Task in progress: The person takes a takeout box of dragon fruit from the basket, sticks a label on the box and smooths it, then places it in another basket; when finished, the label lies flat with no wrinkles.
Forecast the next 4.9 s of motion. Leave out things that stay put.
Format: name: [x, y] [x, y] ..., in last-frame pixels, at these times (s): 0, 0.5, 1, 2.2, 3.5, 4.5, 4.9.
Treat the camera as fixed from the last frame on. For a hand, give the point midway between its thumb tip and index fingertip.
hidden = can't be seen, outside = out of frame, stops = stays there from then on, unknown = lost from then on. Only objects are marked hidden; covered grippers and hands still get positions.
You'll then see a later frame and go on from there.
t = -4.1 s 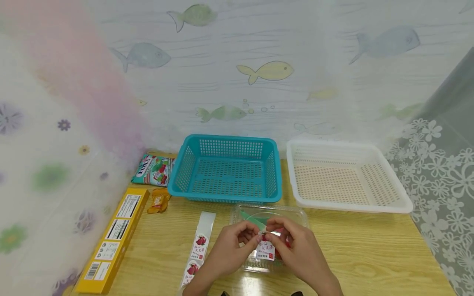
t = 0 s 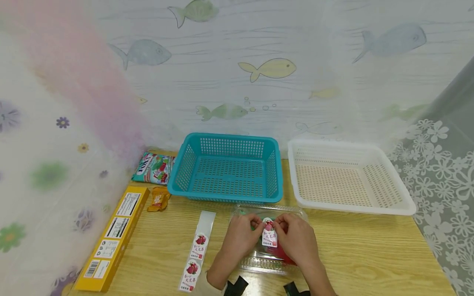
left hand: [262, 226] [261, 227] [264, 231] [264, 241] [237, 234] [237, 238] [238, 239]
right hand: [272, 225] [272, 223] [271, 230] [273, 241] [293, 242] [293, 245] unknown

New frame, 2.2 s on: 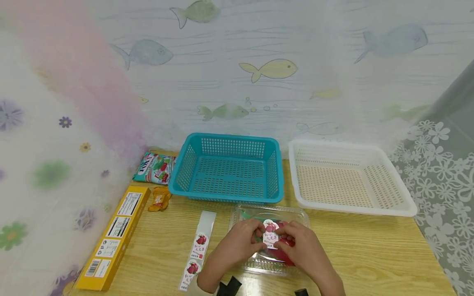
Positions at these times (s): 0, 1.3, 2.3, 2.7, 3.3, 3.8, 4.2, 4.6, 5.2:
clear plastic takeout box with dragon fruit: [269, 240] [269, 240] [269, 239] [269, 239] [272, 241] [275, 244] [280, 242] [286, 234] [299, 226]
white dragon fruit label sticker: [270, 234] [271, 234] [271, 234] [271, 234] [274, 238] [277, 241] [282, 239] [288, 230] [300, 221]
left hand: [264, 241] [237, 234] [237, 238] [238, 239] [241, 241] [243, 246] [246, 243] [251, 236] [262, 227]
right hand: [273, 241] [294, 242] [293, 246] unknown

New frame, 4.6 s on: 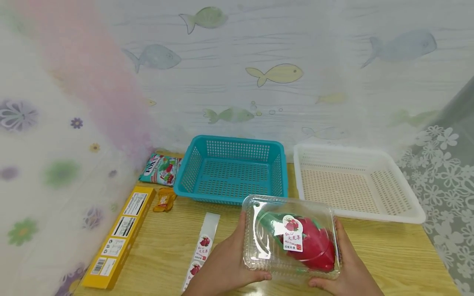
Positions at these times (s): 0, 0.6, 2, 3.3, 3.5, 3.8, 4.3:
clear plastic takeout box with dragon fruit: [291, 237] [303, 229] [324, 213] [344, 199] [347, 195] [349, 190] [351, 183]
white dragon fruit label sticker: [293, 234] [305, 224] [326, 209] [347, 191] [348, 188] [351, 183] [353, 177]
left hand: [256, 238] [267, 230] [287, 214] [309, 197] [312, 194] [314, 190] [318, 185]
right hand: [318, 244] [333, 238] [352, 222] [372, 202] [374, 199] [377, 194] [378, 187]

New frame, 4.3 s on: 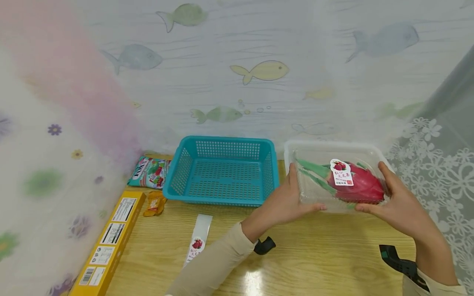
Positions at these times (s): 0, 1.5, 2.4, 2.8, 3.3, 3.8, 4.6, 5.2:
clear plastic takeout box with dragon fruit: [340, 179] [341, 169] [341, 170] [340, 171] [338, 172] [336, 173] [335, 176] [333, 177]
white dragon fruit label sticker: [341, 173] [343, 162] [340, 162] [338, 164] [337, 164] [336, 165] [335, 169] [334, 170]
left hand: [308, 182] [310, 171] [309, 171] [306, 172] [306, 174] stops
right hand: [366, 182] [363, 172] [362, 172] [360, 173] [358, 173] [356, 174] [354, 177] [354, 179]

